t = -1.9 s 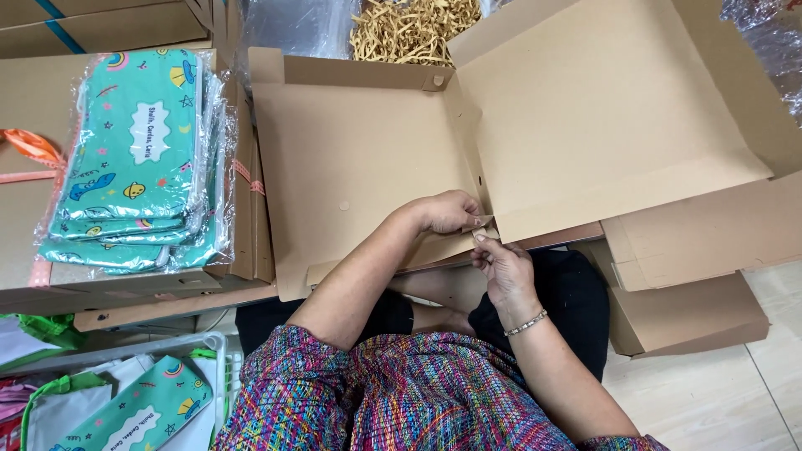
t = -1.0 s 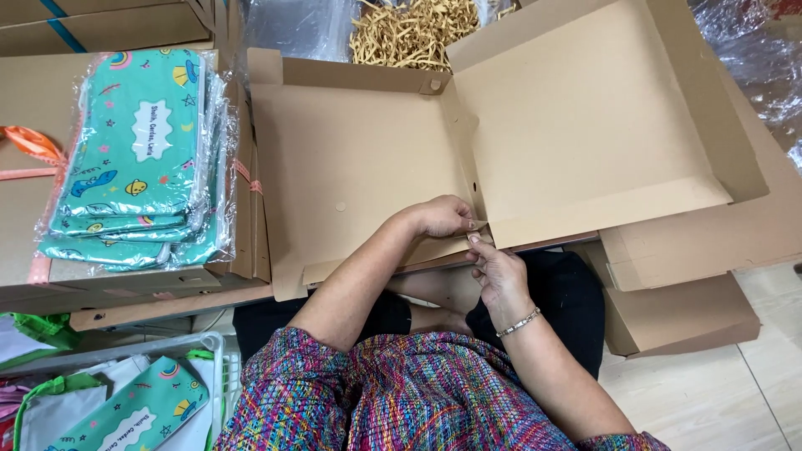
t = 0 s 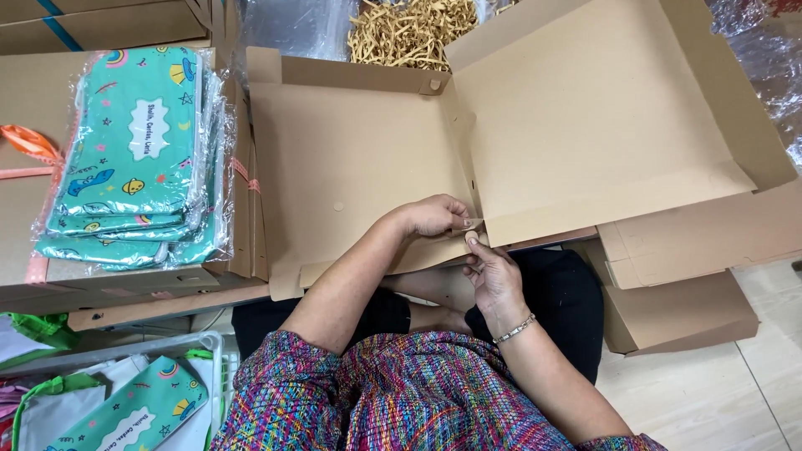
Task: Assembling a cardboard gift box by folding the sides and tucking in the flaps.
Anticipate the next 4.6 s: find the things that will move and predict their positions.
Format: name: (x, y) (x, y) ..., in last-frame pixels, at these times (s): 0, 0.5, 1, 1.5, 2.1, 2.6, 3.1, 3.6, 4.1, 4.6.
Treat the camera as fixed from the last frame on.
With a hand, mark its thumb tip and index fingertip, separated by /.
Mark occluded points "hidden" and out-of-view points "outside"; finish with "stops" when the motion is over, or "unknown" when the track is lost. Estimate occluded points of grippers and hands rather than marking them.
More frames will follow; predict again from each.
right hand: (465, 238)/(479, 244) (466, 237)/(477, 245) (463, 239)/(477, 246) (467, 236)/(480, 244) (472, 241)/(480, 250) (475, 242)/(482, 250) (478, 238)/(483, 244) (484, 223)/(484, 229) (487, 228)/(483, 213) (475, 234)/(479, 231)

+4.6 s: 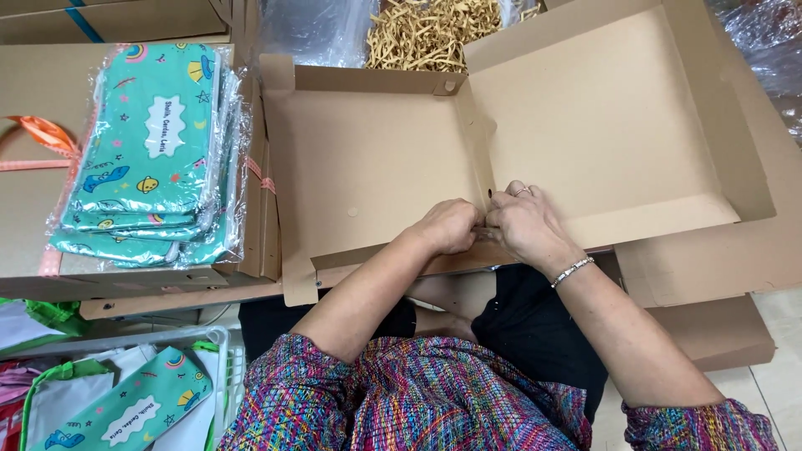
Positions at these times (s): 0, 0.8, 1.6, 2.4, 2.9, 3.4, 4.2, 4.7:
brown cardboard gift box with hinged lid: (477, 148) (481, 148) (481, 148) (479, 146) (481, 150) (484, 149) (528, 120) (518, 50)
left hand: (470, 236)/(469, 237) (468, 243)/(465, 244) (470, 242)/(467, 241) (465, 235)/(460, 233) (382, 97)/(390, 94) (359, 83)/(363, 79) (386, 61)/(391, 64) (345, 85)/(348, 86)
right hand: (490, 237)/(495, 234) (494, 236)/(497, 239) (489, 235)/(490, 236) (486, 248)/(482, 234) (480, 242)/(483, 239) (492, 243)/(486, 232) (587, 206)/(579, 200) (600, 106)/(594, 100)

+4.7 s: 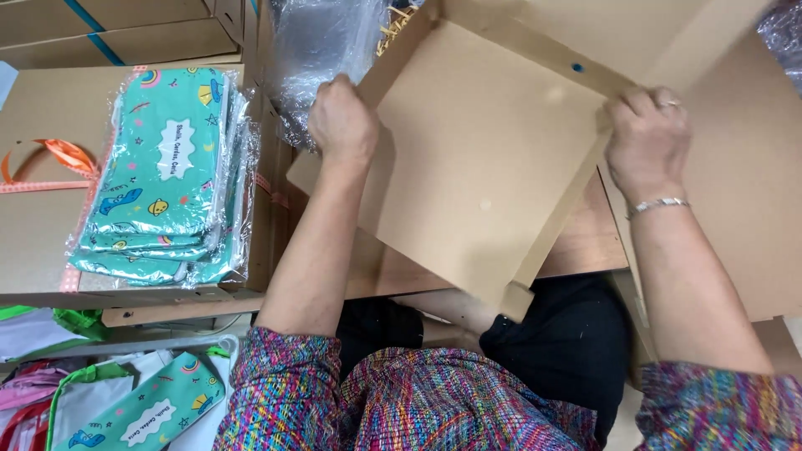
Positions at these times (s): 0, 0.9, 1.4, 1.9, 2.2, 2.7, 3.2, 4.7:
brown cardboard gift box with hinged lid: (526, 56) (460, 77) (462, 76) (458, 76) (458, 79) (456, 80) (467, 86) (466, 90)
left hand: (349, 97)/(352, 98) (495, 258)/(488, 228) (449, 259)/(472, 230) (477, 271)/(474, 220) (478, 276)/(475, 221) (475, 266)/(497, 220) (477, 226)/(486, 230) (504, 229)/(496, 236)
right hand: (617, 112)/(610, 105) (540, 227)/(565, 185) (525, 278)/(516, 237) (535, 276)/(526, 242) (530, 276)/(523, 238) (541, 234)/(535, 208) (556, 242)/(553, 204) (508, 237)/(513, 218)

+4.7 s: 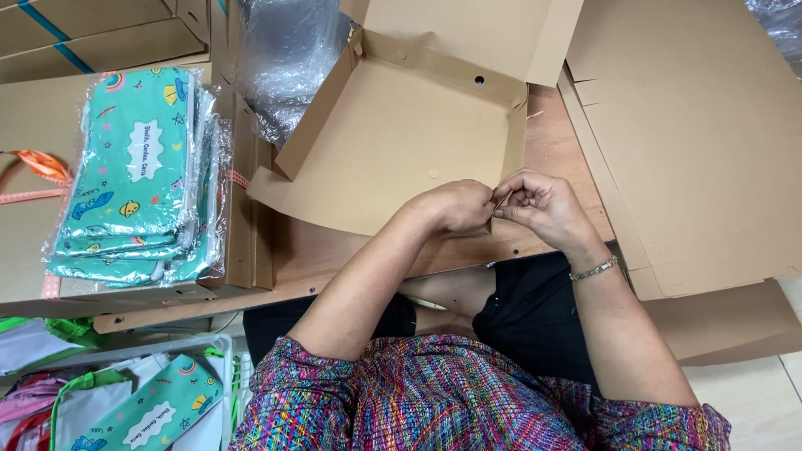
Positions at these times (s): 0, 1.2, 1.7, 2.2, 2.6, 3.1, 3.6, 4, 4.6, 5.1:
left hand: (489, 208)/(483, 217) (476, 221)/(474, 232) (475, 213)/(468, 226) (466, 216)/(462, 226) (479, 219)/(471, 232) (478, 230)/(471, 234) (460, 221)/(459, 226) stops
right hand: (495, 216)/(498, 198) (482, 220)/(490, 208) (498, 233)/(496, 220) (499, 231)/(504, 210) (492, 230)/(490, 230) (489, 227)/(487, 231) (482, 225)/(484, 225) (476, 225)/(478, 227) (470, 234)/(470, 233) (477, 235)/(477, 234)

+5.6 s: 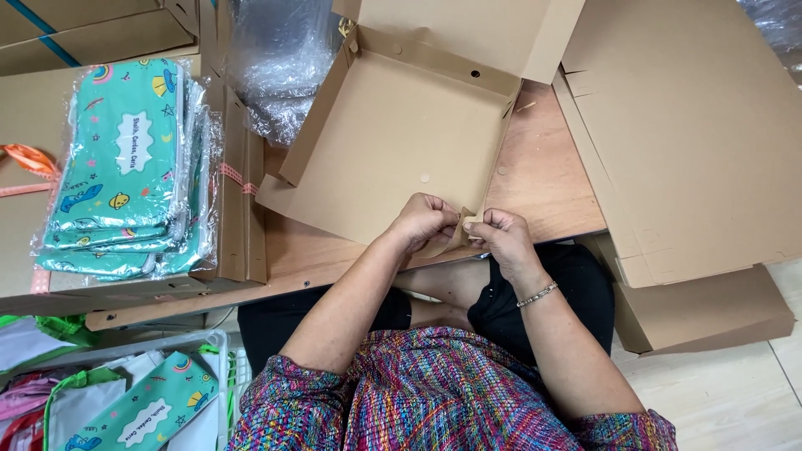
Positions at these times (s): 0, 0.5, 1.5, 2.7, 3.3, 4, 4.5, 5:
left hand: (456, 219)/(455, 219) (458, 220)/(458, 220) (462, 229)/(467, 222) (471, 227)/(475, 216) (468, 227)/(473, 216) (472, 225)/(479, 226) stops
right hand: (468, 229)/(474, 230) (464, 229)/(474, 231) (478, 226)/(482, 229) (487, 233)/(484, 230) (485, 234)/(479, 233) stops

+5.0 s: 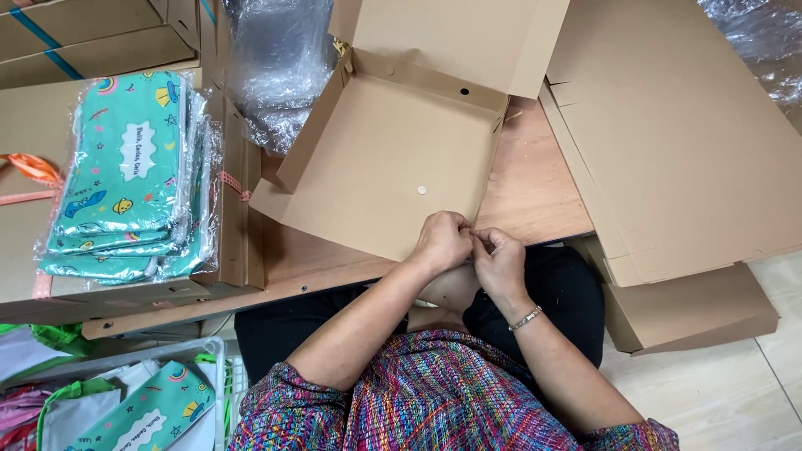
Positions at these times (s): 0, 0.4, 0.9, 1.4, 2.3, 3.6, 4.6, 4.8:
left hand: (463, 235)/(469, 235) (463, 237)/(462, 230) (475, 239)/(476, 242) (472, 248)/(473, 252) (498, 247)/(486, 256) (474, 253)/(475, 247) (471, 259)/(464, 257) (472, 259)/(468, 259)
right hand: (471, 240)/(465, 236) (486, 239)/(488, 229) (488, 239)/(491, 249) (487, 246)/(492, 251) (489, 247)/(486, 236) (497, 230)/(488, 230) (486, 245)/(480, 237) (483, 245)/(478, 252)

